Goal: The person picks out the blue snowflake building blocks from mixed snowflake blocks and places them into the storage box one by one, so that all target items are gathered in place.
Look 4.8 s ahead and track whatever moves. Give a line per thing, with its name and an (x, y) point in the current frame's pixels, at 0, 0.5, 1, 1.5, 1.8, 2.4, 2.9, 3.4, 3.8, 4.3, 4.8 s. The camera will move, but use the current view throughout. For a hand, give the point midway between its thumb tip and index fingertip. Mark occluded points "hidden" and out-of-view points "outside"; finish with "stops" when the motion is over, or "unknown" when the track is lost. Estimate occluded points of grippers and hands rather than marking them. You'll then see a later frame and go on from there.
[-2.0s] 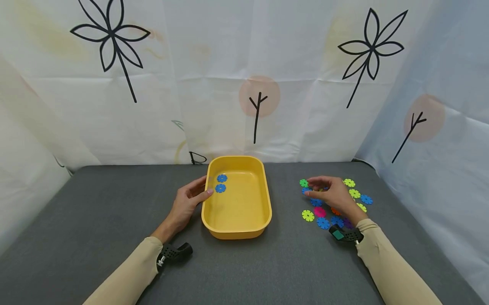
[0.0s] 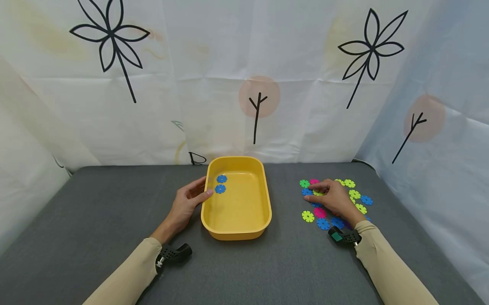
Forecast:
blue snowflake block: (307, 193) (307, 194) (307, 191) (304, 189) (301, 185) (272, 172) (251, 166) (232, 171) (223, 178) (219, 188) (220, 194)
right hand: (307, 195) (308, 195) (307, 193) (304, 192) (300, 188) (272, 175) (250, 169) (230, 173) (221, 179) (217, 190) (217, 197)

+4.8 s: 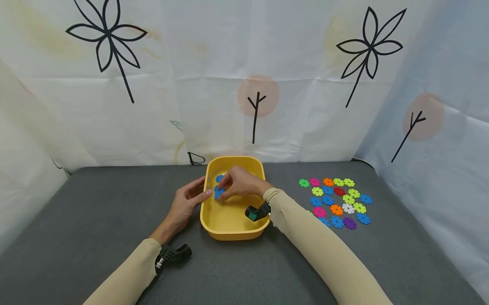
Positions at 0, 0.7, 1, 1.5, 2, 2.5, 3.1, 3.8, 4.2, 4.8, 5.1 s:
right hand: (216, 197) (216, 201) (217, 201) (216, 200) (217, 199) (217, 198) (217, 188) (233, 177) (249, 178) (280, 182) (293, 186)

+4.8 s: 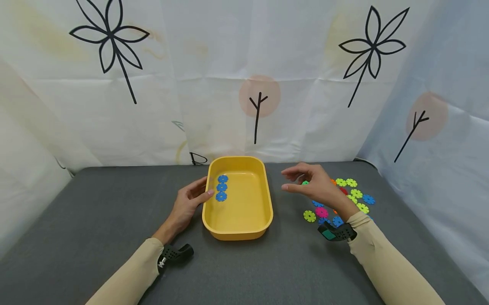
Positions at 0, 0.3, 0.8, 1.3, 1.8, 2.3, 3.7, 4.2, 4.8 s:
right hand: (282, 182) (295, 186) (317, 190) (321, 197) (322, 202) stops

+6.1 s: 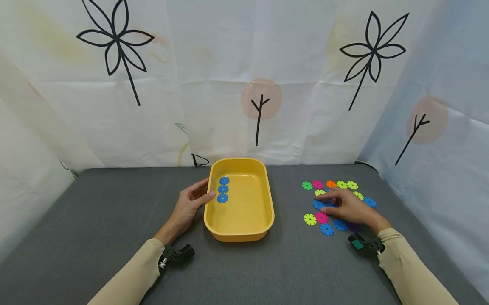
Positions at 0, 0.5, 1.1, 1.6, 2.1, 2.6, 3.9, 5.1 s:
blue snowflake block: (319, 205) (318, 205) (319, 206) (318, 205) (318, 203) (320, 197) (314, 194) (269, 172)
right hand: (319, 207) (318, 206) (319, 207) (318, 207) (318, 205) (321, 198) (315, 194) (267, 174)

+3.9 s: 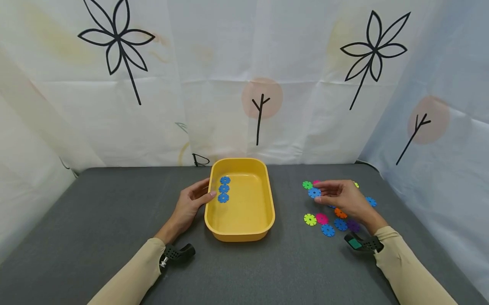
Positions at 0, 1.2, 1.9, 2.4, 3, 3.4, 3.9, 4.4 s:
blue snowflake block: (314, 193) (269, 172) (238, 172) (224, 187) (222, 202) (223, 206) stops
right hand: (315, 194) (268, 173) (237, 174) (222, 188) (220, 203) (221, 208) stops

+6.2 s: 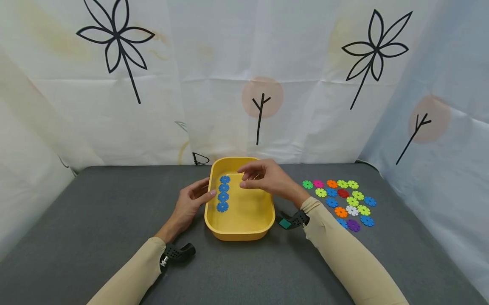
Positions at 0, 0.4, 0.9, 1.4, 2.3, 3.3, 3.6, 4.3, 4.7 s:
right hand: (238, 180) (261, 183) (288, 190) (313, 205) (333, 224) (327, 230) stops

